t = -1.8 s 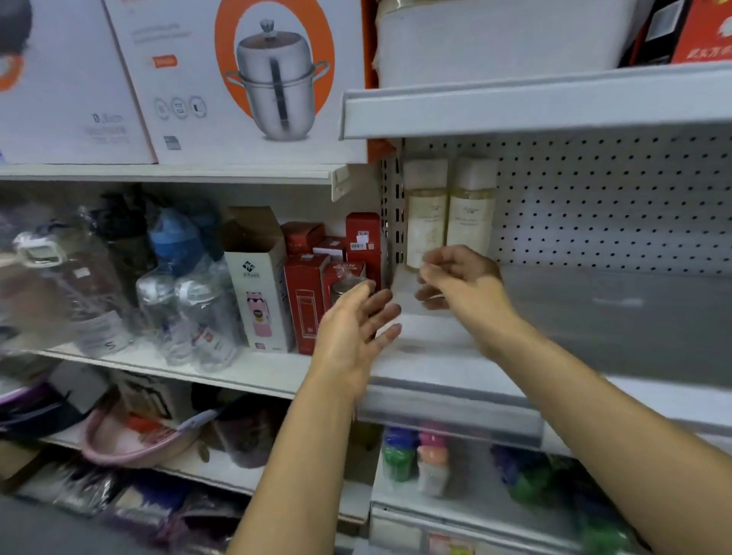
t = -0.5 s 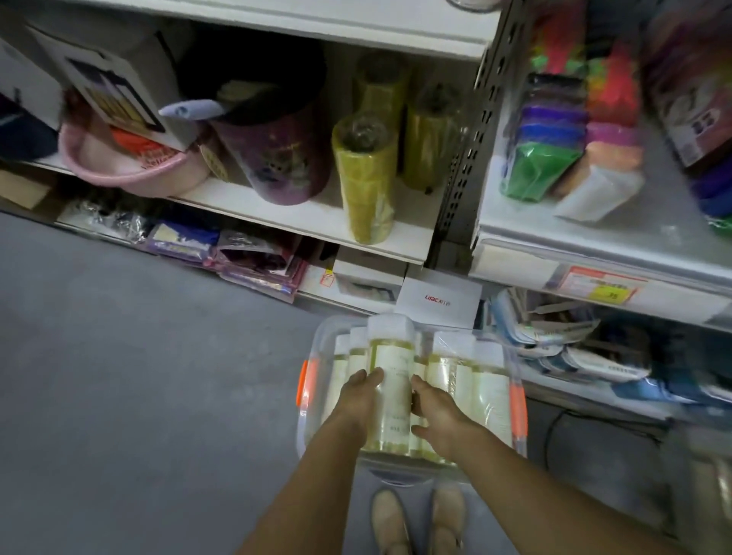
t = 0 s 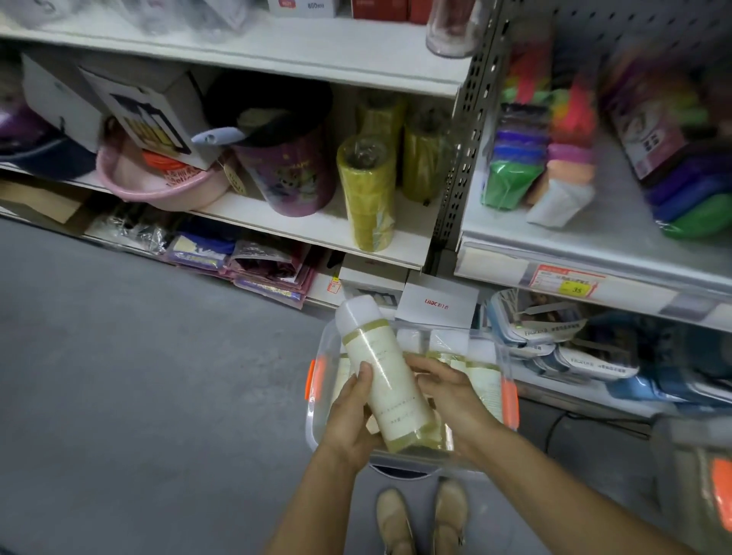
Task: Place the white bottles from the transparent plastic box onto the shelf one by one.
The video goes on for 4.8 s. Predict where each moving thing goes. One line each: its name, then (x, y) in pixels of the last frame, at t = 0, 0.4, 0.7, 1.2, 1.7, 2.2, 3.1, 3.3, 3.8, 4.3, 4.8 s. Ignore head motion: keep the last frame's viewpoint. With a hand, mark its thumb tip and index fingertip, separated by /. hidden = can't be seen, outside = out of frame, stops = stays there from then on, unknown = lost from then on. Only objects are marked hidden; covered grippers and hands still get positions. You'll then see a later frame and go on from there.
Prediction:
white-capped pale bottle: (383, 373) (399, 337) (467, 307) hidden hidden hidden outside outside outside stops
left hand: (372, 364)/(385, 369) (371, 307)/(390, 316) (379, 215)/(411, 249) unknown
right hand: (414, 381)/(401, 361) (423, 340)/(409, 311) (482, 247)/(443, 228) unknown

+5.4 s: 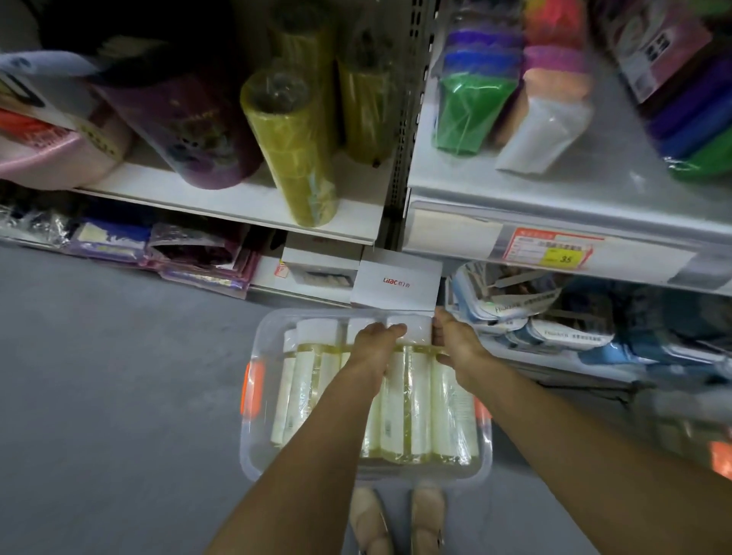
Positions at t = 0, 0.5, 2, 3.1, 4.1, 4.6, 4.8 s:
white-capped pale bottle: (407, 391) (412, 401) hidden hidden outside outside outside
left hand: (402, 326)/(387, 326) (445, 354)/(382, 333) unknown
right hand: (435, 308)/(426, 322) (469, 306)/(430, 340) unknown

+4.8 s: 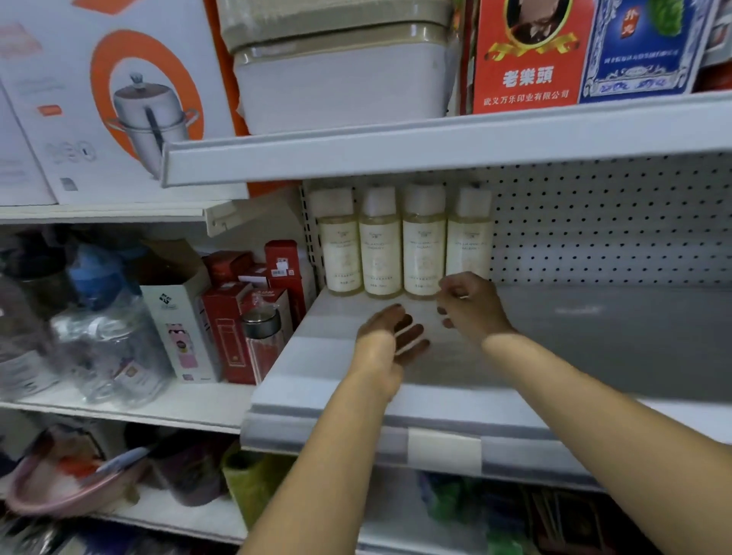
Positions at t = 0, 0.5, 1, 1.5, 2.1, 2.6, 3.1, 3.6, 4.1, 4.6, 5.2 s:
white-capped pale bottle: outside outside outside outside outside outside outside outside outside (386, 398) (550, 297)
left hand: (403, 312)/(408, 310) (182, 424)/(201, 416) outside outside outside outside outside outside (144, 506)/(233, 498) (354, 372)/(372, 385) (513, 340)/(524, 301)
right hand: (437, 293)/(438, 283) (259, 392)/(244, 395) outside outside outside outside outside (212, 546)/outside outside/(204, 470) (360, 394)/(400, 356) (519, 335)/(550, 290)

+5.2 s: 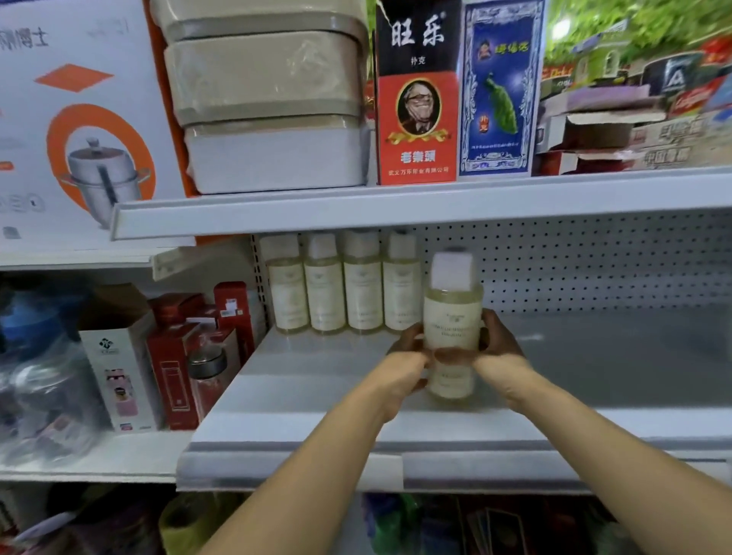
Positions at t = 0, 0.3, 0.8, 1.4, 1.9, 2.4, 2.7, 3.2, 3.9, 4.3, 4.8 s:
white-capped pale bottle: (452, 325) (451, 300) (443, 285) stops
left hand: (429, 364)/(438, 330) (444, 350)/(435, 314) (451, 329)/(435, 308) (448, 327)/(429, 311) (398, 341)/(403, 344) (228, 409)/(242, 401) (145, 524)/(162, 517) outside outside outside outside
right hand: (433, 359)/(457, 319) (437, 333)/(458, 305) (431, 309)/(449, 292) (433, 318)/(450, 300) (426, 336)/(422, 332) (303, 389)/(291, 382) (213, 499)/(196, 491) outside outside outside outside

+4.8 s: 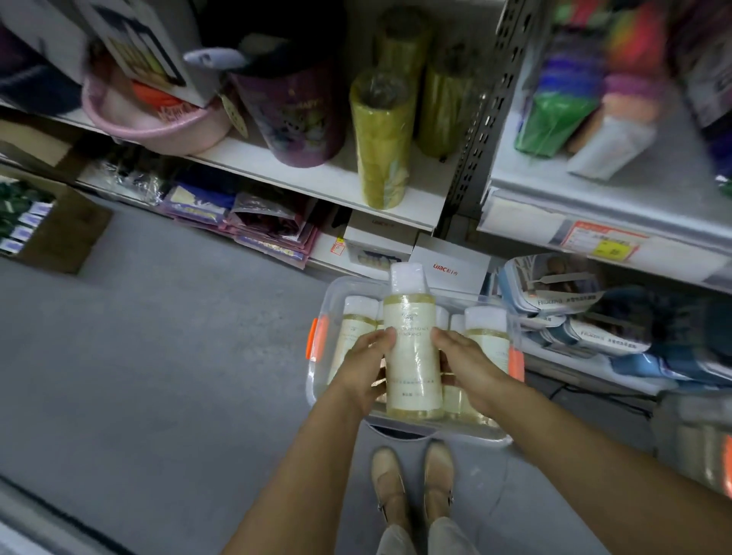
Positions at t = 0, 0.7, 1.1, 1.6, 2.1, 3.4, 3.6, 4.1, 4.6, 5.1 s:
white-capped pale bottle: (412, 342) (416, 216) outside hidden hidden hidden outside stops
left hand: (397, 330)/(397, 335) (370, 176)/(388, 212) unknown
right hand: (432, 330)/(421, 334) (472, 174)/(438, 200) unknown

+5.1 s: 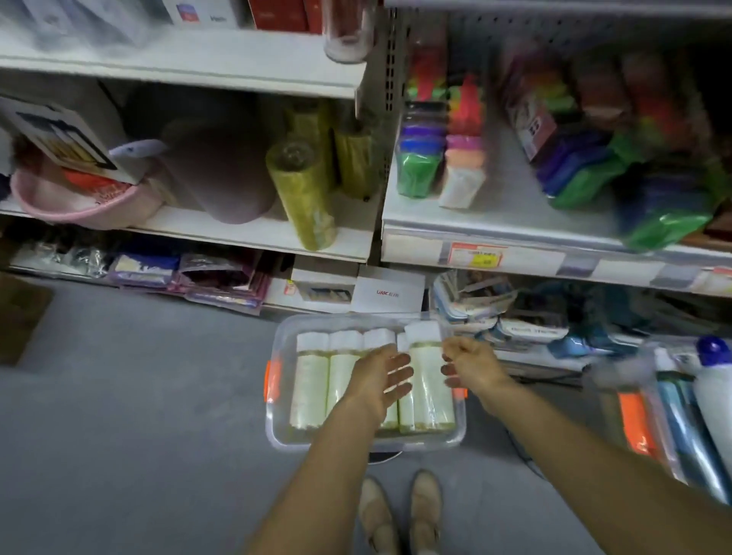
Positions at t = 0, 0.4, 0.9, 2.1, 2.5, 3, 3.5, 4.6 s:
white-capped pale bottle: (428, 378) (428, 378) (413, 361) (255, 388) hidden hidden hidden hidden
left hand: (396, 349)/(404, 351) (412, 370)/(410, 370) (405, 358)/(409, 365) (290, 257)/(349, 273) (133, 115)/(264, 170) unknown
right hand: (446, 346)/(437, 350) (445, 360)/(437, 374) (431, 367)/(425, 375) (336, 383)/(360, 332) (236, 390)/(321, 263) unknown

